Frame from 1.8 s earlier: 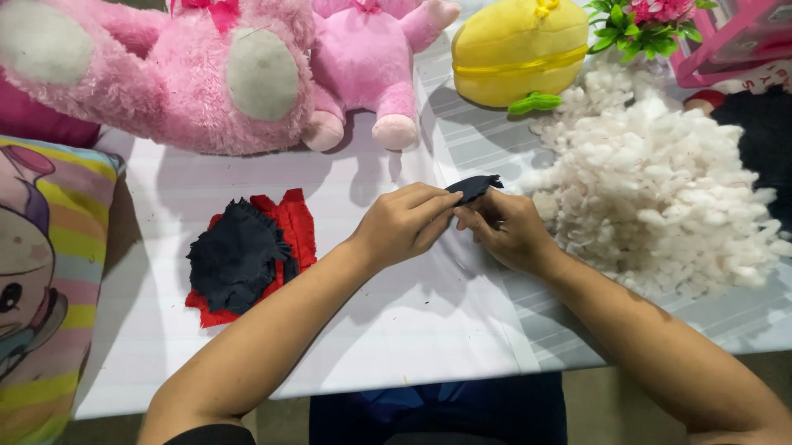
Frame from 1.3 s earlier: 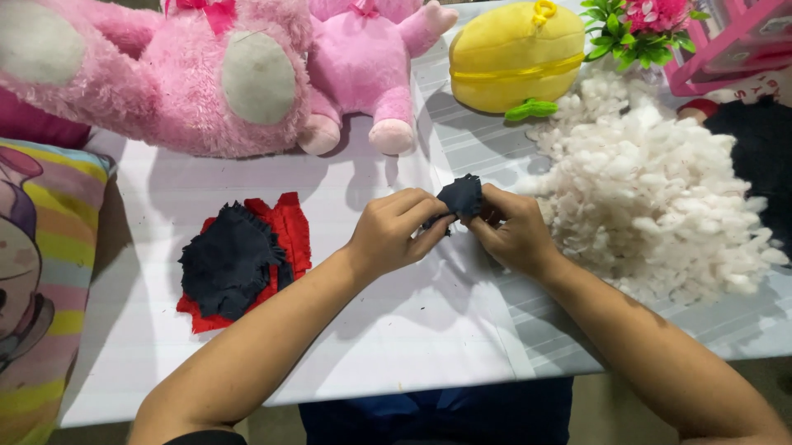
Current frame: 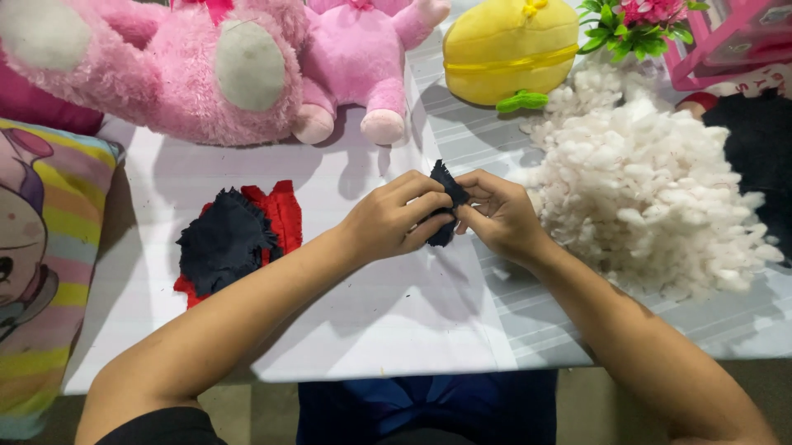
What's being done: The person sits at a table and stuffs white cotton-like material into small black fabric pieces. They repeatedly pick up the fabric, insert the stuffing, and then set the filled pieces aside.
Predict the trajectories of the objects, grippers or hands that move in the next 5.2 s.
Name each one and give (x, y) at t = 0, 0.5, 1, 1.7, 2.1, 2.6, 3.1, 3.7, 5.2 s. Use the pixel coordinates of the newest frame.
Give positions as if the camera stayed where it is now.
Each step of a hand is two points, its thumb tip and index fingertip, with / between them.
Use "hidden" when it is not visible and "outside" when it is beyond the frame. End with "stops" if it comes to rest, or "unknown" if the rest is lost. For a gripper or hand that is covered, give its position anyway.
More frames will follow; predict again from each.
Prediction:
small black fabric piece: (444, 201) (434, 204) (414, 204) (421, 209) (422, 212) (428, 217) (425, 221) (427, 216) (433, 214)
white cotton tuft: hidden hidden hidden (478, 189) (445, 203) (447, 206) hidden hidden hidden
left hand: (451, 211)/(453, 201) (434, 207)/(436, 205) (421, 191)/(422, 188) (429, 191)/(427, 192) (429, 194)/(429, 193) (432, 200)/(434, 199) (434, 202)/(436, 201) (428, 202)/(442, 192) (432, 202)/(441, 194)
right hand: (457, 204)/(443, 189) (456, 206)/(442, 204) (510, 175)/(490, 161) (482, 190)/(474, 183) (451, 204)/(446, 200) (451, 207)/(449, 203) (446, 220)/(435, 220) (453, 208)/(447, 203) (458, 209)/(450, 202)

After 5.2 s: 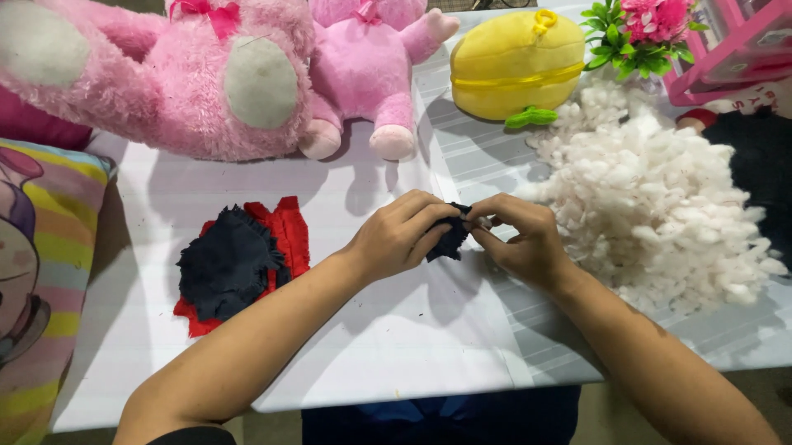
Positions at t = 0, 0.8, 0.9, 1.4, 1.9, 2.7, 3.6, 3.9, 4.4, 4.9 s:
small black fabric piece: (449, 232) (447, 219) (439, 214) (437, 202) (439, 200) (437, 199) (437, 195) (447, 201) (437, 223) (450, 217)
white cotton tuft: hidden hidden hidden hidden hidden hidden (482, 212) (476, 207) (468, 227) (476, 225)
left hand: (450, 221)/(459, 213) (447, 218)/(434, 218) (442, 210)/(426, 211) (434, 196)/(423, 194) (430, 195)/(427, 191) (432, 197)/(428, 190) (433, 199)/(430, 198) (440, 210)/(436, 211) (446, 223)/(448, 216) (453, 225)/(455, 223)
right hand: (472, 226)/(465, 220) (466, 220)/(478, 195) (464, 227)/(479, 198) (463, 248)/(460, 237) (501, 224)/(488, 182) (508, 222)/(487, 196) (493, 208)/(473, 201) (486, 218)/(473, 187) (466, 233)/(452, 220) (471, 227)/(460, 219)

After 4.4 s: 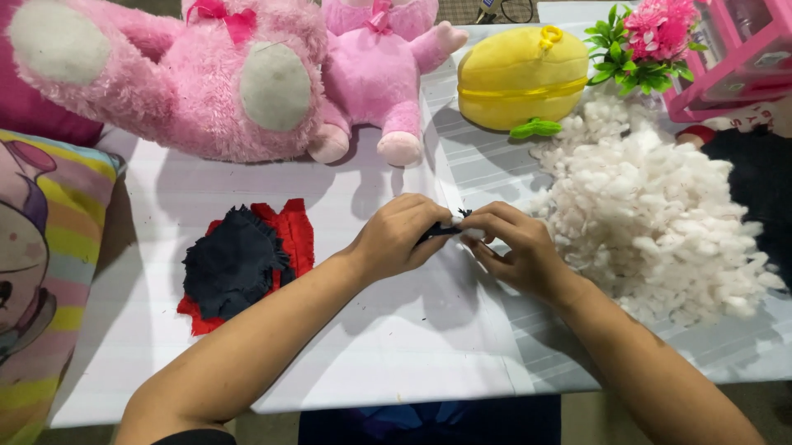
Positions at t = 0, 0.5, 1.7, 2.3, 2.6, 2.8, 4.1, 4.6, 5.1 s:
small black fabric piece: (442, 227) (454, 222) (458, 208) (451, 191) (463, 204) (462, 207) (463, 212) (451, 220) (457, 226)
white cotton tuft: hidden hidden hidden (517, 216) (485, 210) (473, 219) (459, 232) hidden hidden
left hand: (451, 228)/(452, 221) (457, 230)/(459, 228) (451, 227)/(450, 220) (442, 217)/(446, 198) (451, 220)/(460, 212) (445, 219)/(455, 219) (457, 234)/(467, 222) stops
right hand: (470, 238)/(456, 225) (474, 232)/(464, 224) (470, 232)/(464, 228) (489, 211)/(501, 213) (485, 218)/(486, 205) (477, 224)/(482, 218) (464, 232)/(464, 230) (464, 231)/(457, 223) (464, 230)/(458, 223)

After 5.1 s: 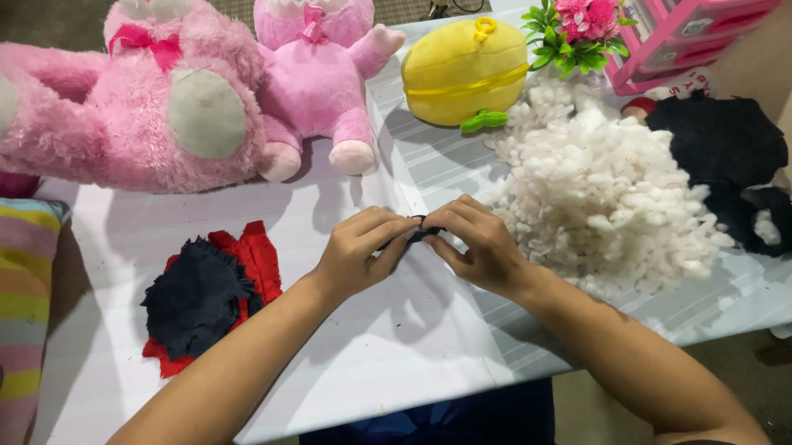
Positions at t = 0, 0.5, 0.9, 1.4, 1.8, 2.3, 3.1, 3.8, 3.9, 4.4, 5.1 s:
small black fabric piece: (418, 230) (418, 229) (417, 229) (412, 204) (385, 193) (415, 221) (413, 224) (413, 231) (412, 234) (420, 235) (410, 234)
left hand: (411, 227)/(422, 223) (420, 236)/(416, 234) (423, 237)/(418, 233) (409, 217)/(404, 225) (387, 199)/(379, 201) (412, 228)/(411, 233) (415, 233)/(415, 233) (415, 234)/(418, 231) (415, 235)/(421, 233) (411, 235)/(414, 235) (420, 236)/(424, 224)
right hand: (428, 233)/(420, 227) (431, 231)/(425, 229) (434, 233)/(424, 231) (434, 221)/(446, 208) (432, 224)/(430, 210) (436, 229)/(430, 233) (435, 233)/(424, 237) (431, 237)/(421, 234) (431, 237)/(422, 235) (440, 225)/(444, 228) (434, 229)/(429, 229)

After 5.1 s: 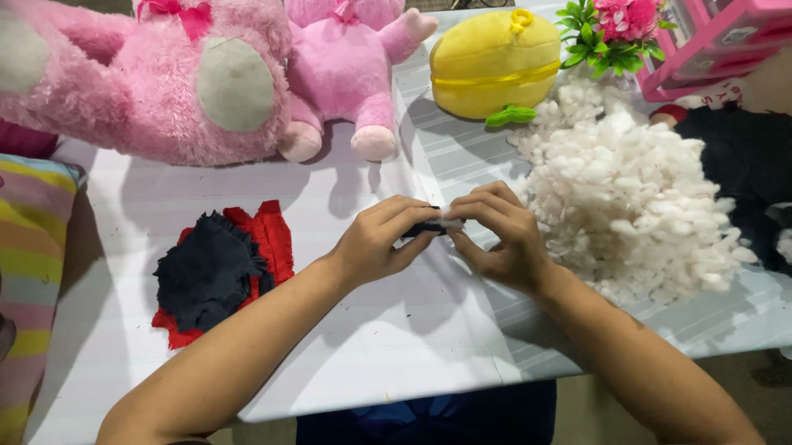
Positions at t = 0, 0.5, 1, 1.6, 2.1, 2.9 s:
small black fabric piece: (427, 225) (429, 229) (448, 223) (437, 228) (435, 224) (434, 213)
left hand: (436, 228)/(442, 216) (437, 232)/(444, 218) (434, 228)/(440, 224) (434, 228)/(444, 221) (424, 224)/(441, 230) (431, 223)/(426, 219)
right hand: (451, 222)/(446, 221) (443, 229)/(438, 228) (441, 230)/(442, 228) (445, 229)/(442, 230) (453, 231)/(450, 227) (465, 191)/(482, 162)

